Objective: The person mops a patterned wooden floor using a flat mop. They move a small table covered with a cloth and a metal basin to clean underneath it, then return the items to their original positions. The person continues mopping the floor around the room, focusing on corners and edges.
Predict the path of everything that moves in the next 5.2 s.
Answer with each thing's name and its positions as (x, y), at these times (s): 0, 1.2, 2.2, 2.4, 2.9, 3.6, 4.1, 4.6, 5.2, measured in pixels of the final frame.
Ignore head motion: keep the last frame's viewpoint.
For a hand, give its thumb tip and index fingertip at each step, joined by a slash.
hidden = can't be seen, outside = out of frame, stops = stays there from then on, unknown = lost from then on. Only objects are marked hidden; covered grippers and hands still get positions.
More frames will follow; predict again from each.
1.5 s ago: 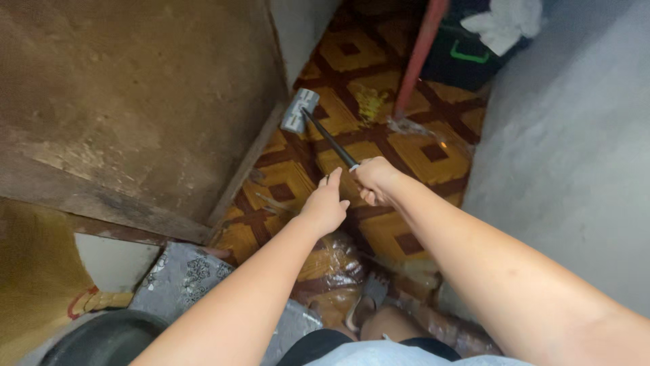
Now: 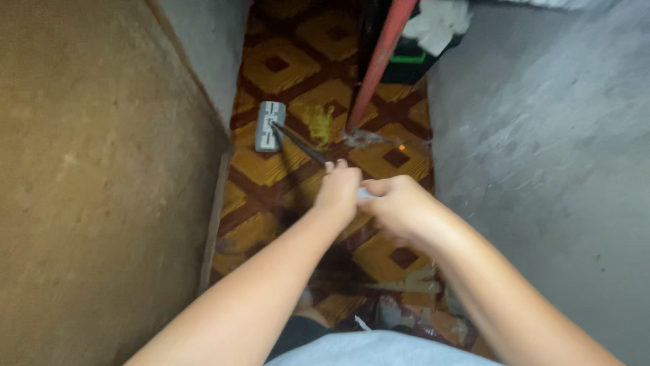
flat mop with grey head and dark handle: (300, 143) (305, 77) outside outside outside outside outside outside outside
left hand: (354, 188)/(354, 185) (309, 122)/(304, 113) (303, 40)/(301, 41) (283, 26)/(281, 29) (317, 42)/(317, 46) (277, 41)/(276, 45) (296, 50)/(296, 56) (274, 49)/(274, 55) (265, 57)/(264, 62)
right hand: (355, 197)/(350, 195) (326, 114)/(330, 125) (325, 30)/(327, 41) outside/(332, 3) (343, 14)/(340, 18) outside/(355, 6) (339, 15)/(334, 24) outside outside

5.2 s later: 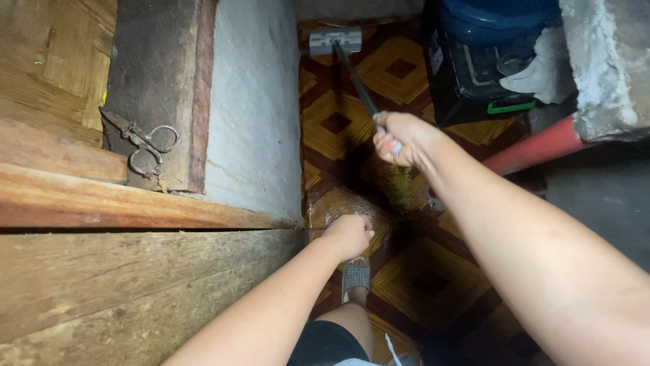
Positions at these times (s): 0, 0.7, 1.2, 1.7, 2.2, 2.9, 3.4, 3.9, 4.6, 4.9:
flat mop with grey head and dark handle: (355, 81) (413, 258) (404, 287) (343, 142) (383, 130) (500, 362) (450, 158) (428, 97) outside outside
left hand: (372, 234)/(368, 231) (439, 312)/(423, 260) (440, 312)/(445, 313) (351, 234)/(345, 197) (379, 252)/(374, 217) outside/(478, 346) (409, 296)/(413, 253) (389, 251)/(391, 210) outside outside
right hand: (374, 117)/(376, 125) (473, 330)/(457, 309) outside (365, 202)/(369, 193) (421, 181)/(422, 172) outside (470, 201)/(483, 223) (449, 136)/(451, 152) outside outside

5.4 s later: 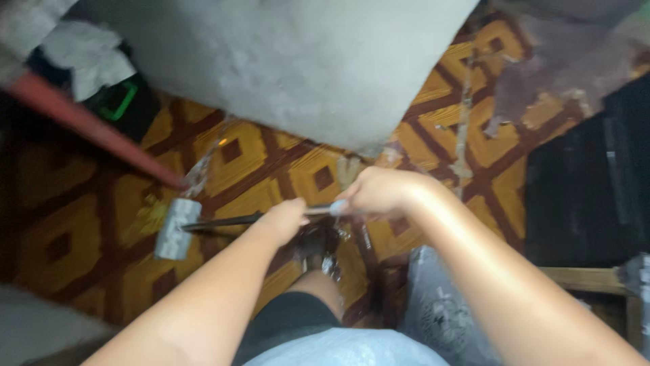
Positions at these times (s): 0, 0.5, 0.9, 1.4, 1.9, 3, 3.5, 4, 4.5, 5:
flat mop with grey head and dark handle: (232, 221) (279, 132) (187, 112) (179, 113) (181, 103) (208, 89) (207, 80) (195, 85) (230, 88) (356, 93)
left hand: (302, 215)/(298, 218) (349, 142)/(348, 140) (236, 138)/(244, 134) (232, 151)/(232, 147) (231, 136)/(229, 117) (264, 110)/(267, 107) (265, 110)/(267, 100) (245, 119)/(248, 112) (278, 122)/(280, 118) (393, 106)/(391, 100)
right hand: (336, 211)/(339, 210) (401, 116)/(394, 118) (255, 119)/(257, 125) (236, 126)/(242, 135) (235, 115)/(242, 128) (275, 88)/(276, 96) (275, 75)/(280, 85) (257, 95)/(260, 101) (300, 91)/(298, 97) (449, 72)/(438, 84)

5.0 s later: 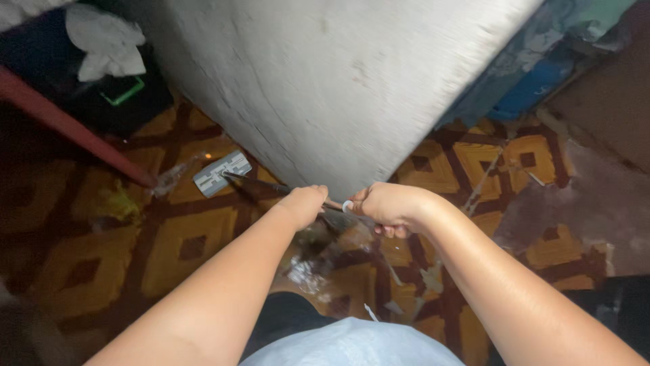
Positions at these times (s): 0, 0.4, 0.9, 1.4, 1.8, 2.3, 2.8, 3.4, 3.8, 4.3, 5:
flat mop with grey head and dark handle: (262, 183) (331, 242) (264, 224) (281, 201) (226, 228) (289, 338) (429, 232) (365, 293) (314, 360) (428, 289) (497, 226)
left hand: (319, 205)/(320, 198) (401, 240)/(399, 238) (315, 243)/(316, 241) (342, 200)/(341, 211) (277, 220)/(277, 213) (320, 303)/(315, 293) (464, 198)/(454, 195) (408, 251)/(400, 236) (343, 321)/(338, 315) (418, 252)/(413, 246) (492, 206)/(484, 201)
right hand: (347, 207)/(344, 212) (464, 239)/(446, 237) (350, 259)/(348, 246) (376, 211)/(373, 208) (325, 225)/(308, 214) (396, 300)/(374, 302) (557, 186)/(528, 179) (491, 227)/(467, 225) (424, 315)/(401, 312) (518, 220)/(493, 225) (588, 179)/(559, 180)

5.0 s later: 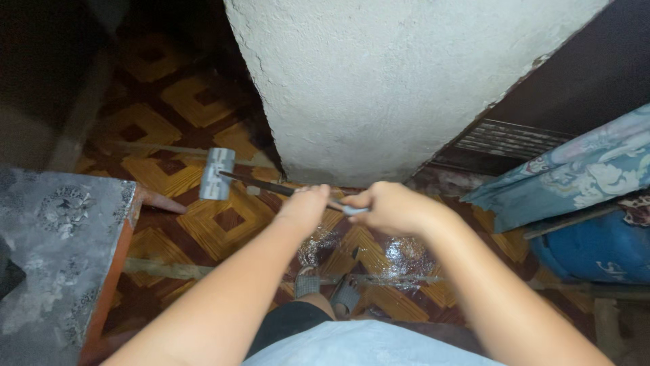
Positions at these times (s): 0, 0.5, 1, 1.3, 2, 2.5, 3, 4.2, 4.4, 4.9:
flat mop with grey head and dark handle: (264, 185) (308, 204) (345, 273) (360, 289) (413, 280) (462, 275) (456, 277) (504, 363) (477, 348) outside
left hand: (316, 202)/(320, 196) (380, 200)/(377, 193) (390, 261)/(391, 254) (423, 259)/(416, 251) (468, 237)/(461, 232) (485, 257)/(483, 248) (473, 281)/(462, 267) outside outside outside
right hand: (355, 221)/(346, 207) (436, 206)/(420, 194) (461, 291)/(434, 285) (509, 280)/(475, 272) (573, 258)/(537, 245) (604, 280)/(588, 269) (555, 304)/(562, 314) (547, 348)/(558, 365) (514, 324)/(522, 340) outside

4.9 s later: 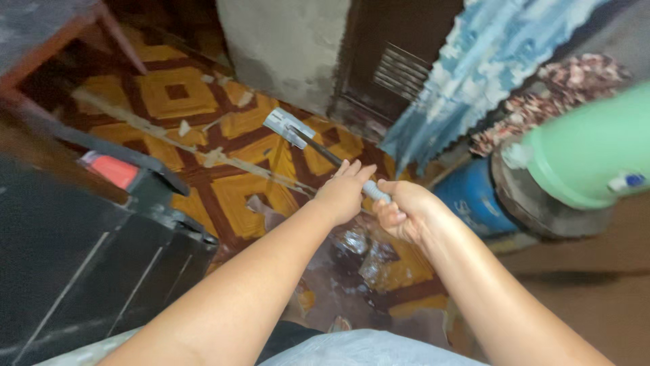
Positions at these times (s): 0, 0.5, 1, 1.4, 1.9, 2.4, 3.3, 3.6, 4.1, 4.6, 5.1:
flat mop with grey head and dark handle: (321, 149) (318, 131) (312, 128) (304, 121) (319, 160) (305, 247) (435, 223) (336, 164) (361, 153) (327, 149) (282, 130)
left hand: (360, 197)/(373, 164) (329, 204)/(329, 165) (339, 182)/(340, 143) (330, 175)/(331, 135) (364, 196)/(369, 188) (364, 262)/(361, 252) (446, 266)/(455, 262) (346, 211)/(355, 198) (398, 205)/(402, 193) (369, 206)/(371, 192) (323, 178)/(326, 167)
right hand: (381, 182)/(376, 193) (351, 152)/(366, 168) (352, 157)/(357, 174) (332, 146)/(336, 162) (395, 202)/(385, 203) (409, 269)/(400, 277) (496, 316)/(489, 297) (361, 225)/(364, 228) (420, 212)/(414, 214) (377, 217)/(374, 208) (333, 178)/(332, 184)

